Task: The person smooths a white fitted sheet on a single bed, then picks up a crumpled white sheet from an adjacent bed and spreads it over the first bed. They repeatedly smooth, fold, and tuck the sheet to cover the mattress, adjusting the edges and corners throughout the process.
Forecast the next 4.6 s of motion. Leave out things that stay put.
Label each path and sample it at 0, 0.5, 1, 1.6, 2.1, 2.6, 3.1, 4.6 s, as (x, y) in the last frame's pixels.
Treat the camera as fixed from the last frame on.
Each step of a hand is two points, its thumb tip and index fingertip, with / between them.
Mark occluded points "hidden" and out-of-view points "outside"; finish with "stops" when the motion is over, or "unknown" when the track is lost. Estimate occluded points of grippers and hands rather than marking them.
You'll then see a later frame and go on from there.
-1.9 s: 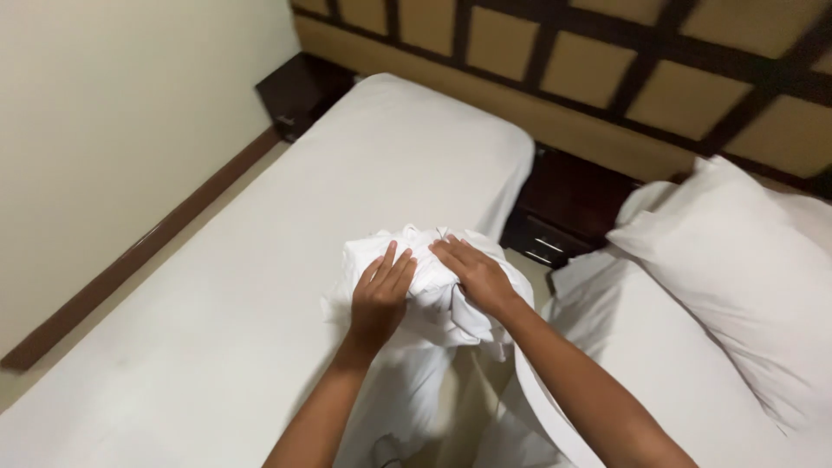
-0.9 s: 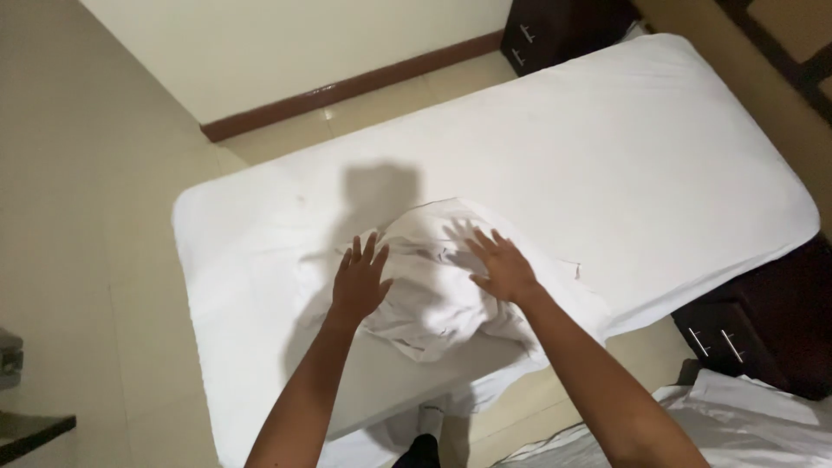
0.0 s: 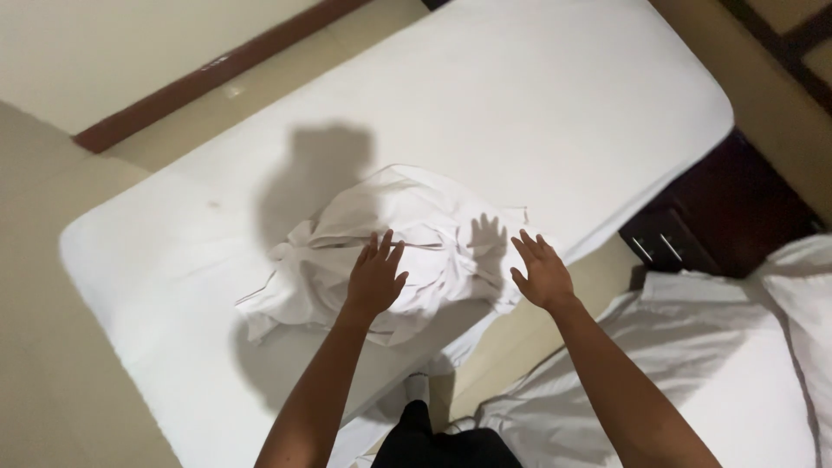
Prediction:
crumpled white sheet: (390, 257) (390, 257) (390, 257) (386, 259) (406, 256) (422, 272) (426, 286) (449, 214)
left hand: (406, 274)/(400, 241) (469, 275)/(470, 247) (513, 263)/(519, 243) (543, 249)/(541, 252) (549, 230)/(545, 235) (511, 225)/(508, 228) (415, 239)/(411, 236) (320, 227)/(317, 208)
right hand: (513, 271)/(514, 238) (559, 292)/(567, 262) (575, 291)/(589, 260) (574, 283)/(586, 256) (560, 270)/(573, 234) (523, 249)/(522, 217) (442, 234)/(425, 217) (340, 209)/(309, 186)

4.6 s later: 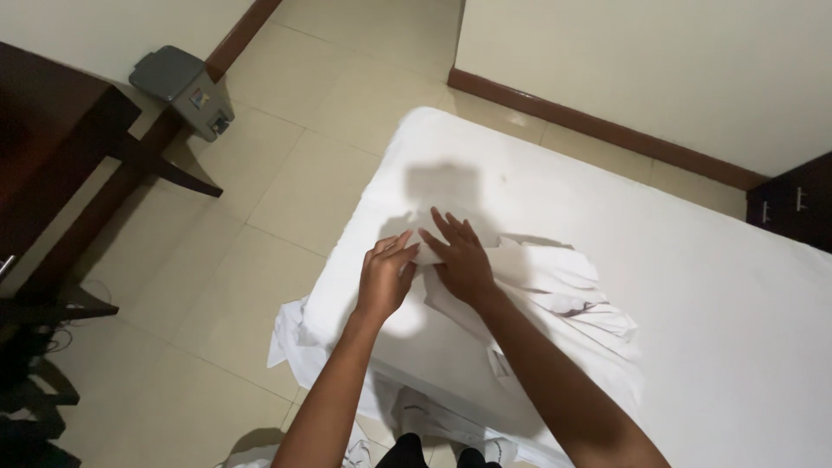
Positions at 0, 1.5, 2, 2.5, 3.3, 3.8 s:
crumpled white sheet: (526, 312) (412, 303) (385, 297) stops
left hand: (411, 266)/(417, 249) (325, 287)/(305, 267) (354, 269)/(341, 243) (397, 273)/(389, 244) (430, 250)/(421, 223) (395, 229)/(375, 207)
right hand: (434, 259)/(420, 229) (408, 269)/(408, 231) (467, 265)/(478, 229) (508, 278)/(517, 243) (517, 244)/(518, 214) (460, 181)/(448, 153)

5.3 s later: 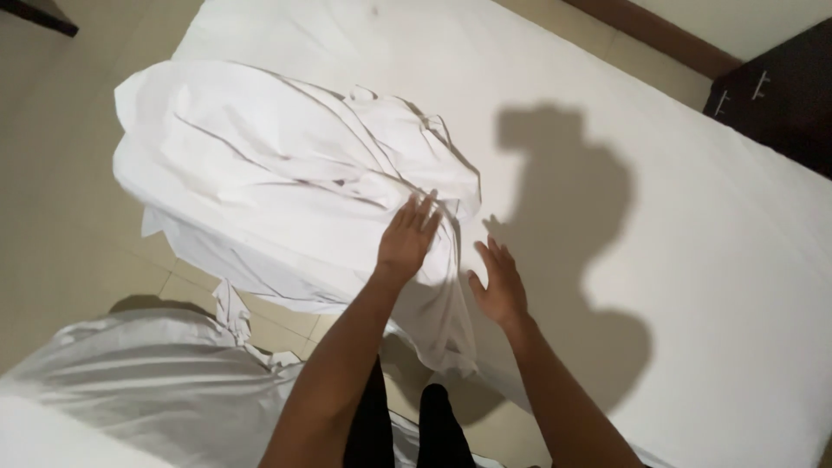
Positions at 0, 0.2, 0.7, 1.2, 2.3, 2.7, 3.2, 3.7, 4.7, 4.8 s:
crumpled white sheet: (312, 189) (326, 158) (299, 196) (280, 223) (141, 223) (145, 118) (258, 122) (231, 149) (193, 172) (187, 174)
left hand: (426, 234)/(437, 212) (447, 213)/(447, 203) (356, 205)/(356, 202) (250, 225)/(240, 214) (320, 206)/(322, 203) (341, 188)/(344, 185) (399, 208)/(404, 207) (400, 287)/(419, 255) (345, 257)/(357, 253) (343, 255)/(357, 250)
right hand: (472, 273)/(481, 242) (473, 242)/(481, 208) (426, 216)/(417, 200) (270, 211)/(246, 194) (357, 241)/(343, 192) (365, 204)/(400, 168) (484, 278)/(499, 255) (440, 298)/(452, 268) (405, 296)/(451, 279) (409, 304)/(456, 282)

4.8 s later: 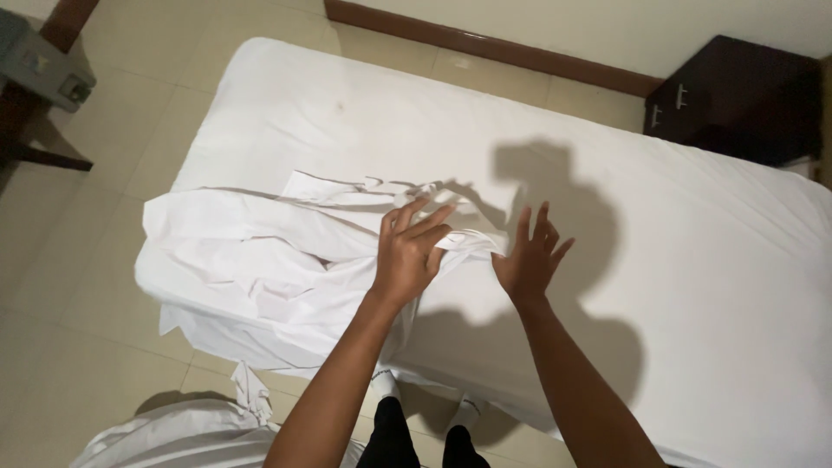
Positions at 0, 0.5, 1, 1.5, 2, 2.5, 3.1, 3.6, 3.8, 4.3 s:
crumpled white sheet: (312, 260) (312, 256) (322, 267) (344, 277) (369, 275) (363, 289) (353, 319) (366, 308) (367, 310) (379, 304)
left hand: (437, 246)/(448, 234) (409, 218)/(417, 206) (483, 289)/(490, 228) (493, 273)/(504, 256) (483, 270)/(497, 254) (488, 264)/(502, 248) (504, 267)/(515, 251) (542, 311)/(545, 266) (555, 301)/(557, 290) (517, 283)/(521, 276)
right hand: (496, 252)/(529, 206) (510, 270)/(541, 222) (523, 273)/(510, 239) (504, 276)/(518, 232) (547, 269)/(573, 225) (579, 261)/(607, 226) (598, 287)/(618, 276) (587, 302)/(588, 288) (568, 305)/(570, 288) (575, 304)/(603, 266)

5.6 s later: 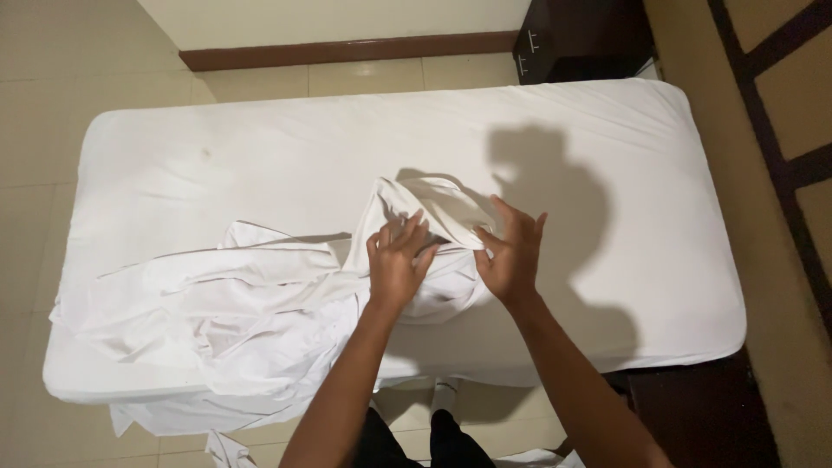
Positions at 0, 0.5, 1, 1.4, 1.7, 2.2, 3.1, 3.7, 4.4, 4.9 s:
crumpled white sheet: (286, 302) (291, 288) (289, 296) (286, 300) (290, 300) (292, 290) (308, 275) (311, 272) (312, 270) (299, 272)
left hand: (435, 251)/(425, 226) (417, 275)/(421, 254) (418, 276)/(426, 249) (369, 278)/(367, 255) (390, 275)/(392, 252) (406, 269)/(399, 246) (460, 271)/(460, 252) (493, 273)/(447, 226) (408, 260)/(404, 236) (456, 269)/(443, 245)
right hand: (478, 247)/(474, 232) (516, 229)/(517, 216) (442, 268)/(435, 256) (485, 225)/(473, 210) (475, 249)/(468, 213) (465, 245)/(449, 231) (472, 270)/(457, 250) (502, 238)/(485, 207) (558, 238)/(562, 211) (471, 260)/(455, 234)

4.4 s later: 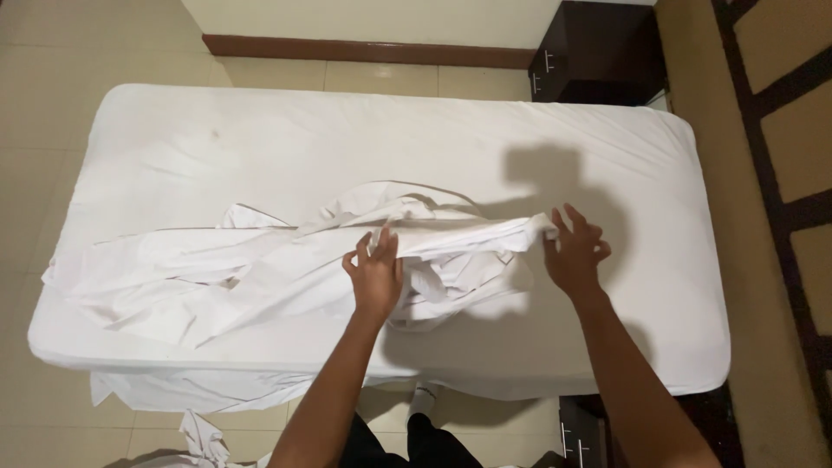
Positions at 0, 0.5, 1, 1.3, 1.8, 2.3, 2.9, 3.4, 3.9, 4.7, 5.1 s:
crumpled white sheet: (299, 270) (286, 272) (288, 262) (285, 264) (293, 260) (323, 260) (328, 232) (326, 253) (339, 251) (325, 304) (280, 298)
left hand: (397, 261)/(393, 237) (446, 270)/(433, 246) (432, 275)/(412, 235) (449, 260)/(442, 230) (407, 274)/(415, 254) (353, 293)/(358, 277) (241, 278)/(251, 255) (237, 260)/(240, 249) (205, 285)/(213, 261) (208, 348)/(199, 298) (149, 337)/(160, 314)
right hand: (545, 241)/(549, 214) (460, 261)/(445, 235) (506, 222)/(497, 192) (481, 240)/(469, 210) (452, 275)/(439, 230) (416, 271)/(412, 243) (298, 253)/(290, 245) (243, 257)/(234, 245) (342, 270)/(333, 248) (207, 330)/(184, 296) (163, 354)/(156, 299)

